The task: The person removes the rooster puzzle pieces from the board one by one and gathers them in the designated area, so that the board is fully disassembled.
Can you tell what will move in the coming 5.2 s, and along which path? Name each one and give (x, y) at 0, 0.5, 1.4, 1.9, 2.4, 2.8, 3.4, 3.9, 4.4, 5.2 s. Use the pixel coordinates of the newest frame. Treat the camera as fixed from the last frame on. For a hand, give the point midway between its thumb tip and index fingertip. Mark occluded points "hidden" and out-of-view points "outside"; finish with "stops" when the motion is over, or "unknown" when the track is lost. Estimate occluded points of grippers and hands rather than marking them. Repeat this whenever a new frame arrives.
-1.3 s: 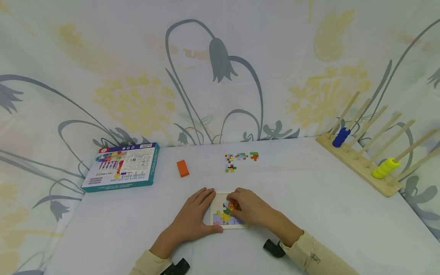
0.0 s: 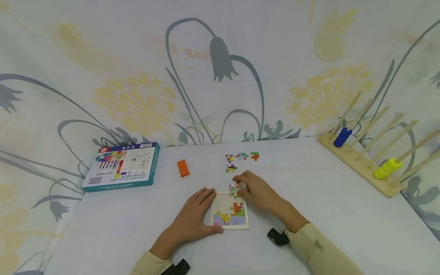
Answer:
green and multicolored puzzle piece: (234, 189) (242, 175) (243, 168) stops
right hand: (236, 186) (243, 172) (245, 166) (246, 166) (246, 166) (245, 166) (247, 166) (241, 184) (237, 203) (238, 210)

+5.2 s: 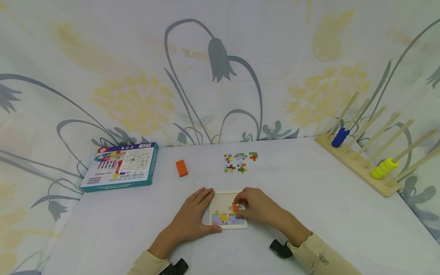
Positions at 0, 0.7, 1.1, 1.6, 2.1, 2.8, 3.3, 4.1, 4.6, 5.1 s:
orange puzzle piece: (236, 207) (236, 207) (236, 207) (234, 205) (249, 185) (255, 171) stops
right hand: (237, 210) (237, 209) (238, 209) (236, 205) (249, 185) (257, 170) (257, 167) (257, 167) (255, 168) (228, 196)

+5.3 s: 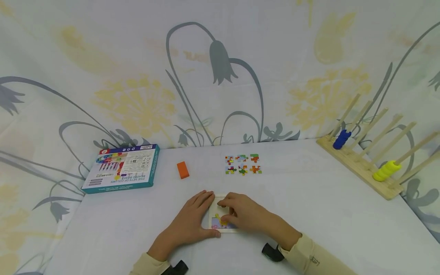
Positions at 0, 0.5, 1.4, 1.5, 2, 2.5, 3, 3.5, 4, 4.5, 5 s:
purple corner puzzle piece with yellow tab: (216, 222) (216, 223) (216, 223) (217, 222) (222, 204) (228, 183) stops
right hand: (222, 211) (219, 224) (219, 223) (219, 223) (223, 203) (230, 182) (232, 180) (232, 180) (231, 189) (226, 216) (226, 224)

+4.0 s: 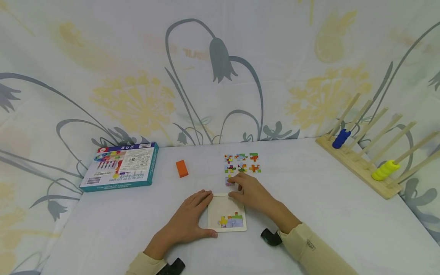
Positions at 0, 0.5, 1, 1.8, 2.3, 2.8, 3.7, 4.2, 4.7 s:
yellow and purple puzzle piece: (225, 222) (225, 222) (225, 222) (225, 222) (226, 222) (226, 222) (243, 180) stops
right hand: (230, 188) (225, 215) (225, 223) (224, 224) (225, 223) (226, 221) (243, 180) stops

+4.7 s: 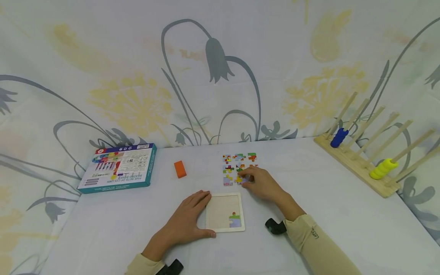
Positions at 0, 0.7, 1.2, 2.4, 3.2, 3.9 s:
green and purple corner puzzle piece: (234, 221) (234, 221) (235, 220) (235, 221) (247, 196) hidden
right hand: (242, 180) (235, 198) (233, 220) (236, 223) (248, 197) unknown

